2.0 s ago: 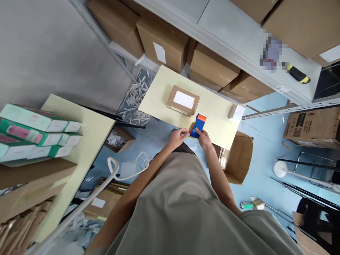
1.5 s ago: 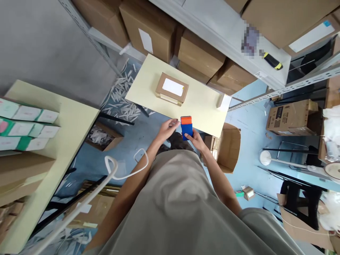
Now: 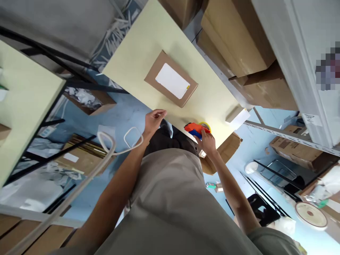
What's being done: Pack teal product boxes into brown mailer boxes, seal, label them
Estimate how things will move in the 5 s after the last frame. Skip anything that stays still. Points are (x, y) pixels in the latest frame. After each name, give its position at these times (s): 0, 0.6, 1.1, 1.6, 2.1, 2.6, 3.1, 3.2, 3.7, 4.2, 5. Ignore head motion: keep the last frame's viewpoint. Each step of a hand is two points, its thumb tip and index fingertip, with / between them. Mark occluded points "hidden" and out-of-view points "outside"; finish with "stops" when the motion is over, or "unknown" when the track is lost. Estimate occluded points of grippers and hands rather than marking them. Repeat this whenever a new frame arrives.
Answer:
brown mailer box: (172, 79) (172, 79) (172, 79) (177, 76) (184, 72) (186, 75) (180, 75) (179, 75) (179, 76) (183, 79) (182, 79)
orange and blue tape dispenser: (197, 130) (197, 120) (197, 116) (190, 118) (189, 127) (209, 98) (178, 101) (176, 101) (204, 124) (198, 104) (208, 97)
left hand: (166, 112)/(166, 112) (167, 98)/(166, 98) (168, 90)/(167, 90) unknown
right hand: (194, 135)/(199, 130) (191, 125)/(198, 122) (191, 121)/(197, 119) (184, 121)/(189, 120) (185, 131)/(188, 130) (205, 103)/(208, 100) (178, 107)/(174, 103) (172, 106)/(169, 103) (199, 128)/(200, 126) (199, 109)/(194, 106) (204, 101)/(205, 100)

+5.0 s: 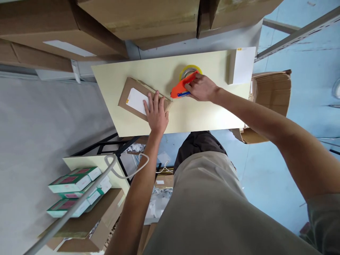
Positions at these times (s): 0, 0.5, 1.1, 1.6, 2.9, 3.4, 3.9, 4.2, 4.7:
brown mailer box: (143, 101) (142, 101) (94, 143) (138, 101) (169, 107) (187, 113) (185, 105) (186, 100) (184, 102)
orange and blue tape dispenser: (186, 82) (167, 49) hidden outside stops

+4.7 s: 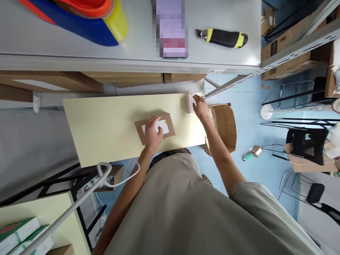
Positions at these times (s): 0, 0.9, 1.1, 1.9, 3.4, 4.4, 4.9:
white adhesive label: (194, 103) (195, 102) (196, 103) (201, 122) hidden (199, 129) (156, 139)
left hand: (159, 127)/(161, 116) (181, 129)/(187, 122) (182, 129)/(187, 121) (188, 123)/(191, 112) (186, 122)/(190, 111) (192, 124)/(192, 126) (161, 144)/(161, 138)
right hand: (195, 103)/(192, 96) (194, 96)/(191, 95) (196, 97)/(193, 93) (202, 132)/(197, 132) unknown

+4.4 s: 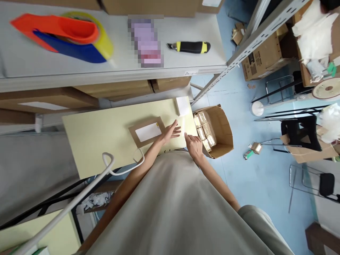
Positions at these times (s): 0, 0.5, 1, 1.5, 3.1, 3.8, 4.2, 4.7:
white adhesive label: (188, 127) (146, 135) (152, 141) (153, 145) (152, 137) (146, 143) (152, 149) (147, 160)
left hand: (179, 122)/(181, 125) (149, 139)/(151, 137) (144, 158)/(145, 155) (149, 166)/(150, 162) (60, 140)/(57, 139) (142, 151)/(142, 146) (147, 156)/(148, 152) (141, 155)/(134, 146)
right hand: (187, 139)/(184, 135) (158, 147)/(157, 144) (163, 135)/(164, 130) (161, 137)/(161, 132) (160, 139)/(163, 140) (160, 155)/(157, 152) (155, 141)/(155, 139) (154, 165)/(153, 166)

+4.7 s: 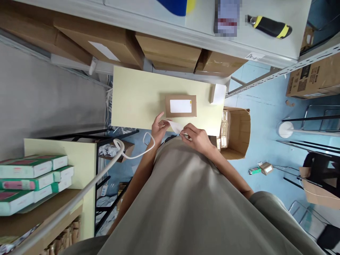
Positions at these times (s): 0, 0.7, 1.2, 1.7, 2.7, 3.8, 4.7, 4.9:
brown mailer box: (181, 106) (181, 106) (181, 106) (181, 106) (181, 106) (181, 106) (186, 118) (186, 117)
white adhesive label: (175, 127) (180, 107) (179, 106) (179, 106) (181, 107) (180, 106) hidden hidden
left hand: (172, 122)/(165, 112) (171, 107)/(169, 105) (171, 103)/(170, 103) (172, 103)/(170, 103) (172, 104)/(171, 104) (169, 112)/(164, 109) (175, 121)/(168, 115) (178, 128)/(171, 117)
right hand: (183, 134)/(181, 135) (191, 104)/(191, 108) (190, 103)/(189, 106) (191, 103)/(189, 106) (165, 119)/(173, 101) (187, 122)/(192, 109) (198, 121)/(201, 116) (194, 127)/(198, 118)

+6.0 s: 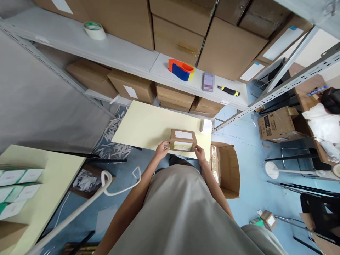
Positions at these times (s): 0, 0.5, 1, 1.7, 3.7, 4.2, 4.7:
brown mailer box: (183, 140) (186, 142) (185, 141) (213, 147) (220, 152) stops
left hand: (171, 147)/(170, 141) (177, 144)/(176, 139) (176, 141)/(174, 139) (223, 148)/(222, 143) (216, 151)/(217, 149) (217, 168)/(216, 168) (227, 153)/(224, 154)
right hand: (194, 147)/(191, 146) (196, 145)/(195, 146) (195, 145)/(195, 142) (217, 157)/(215, 155) unknown

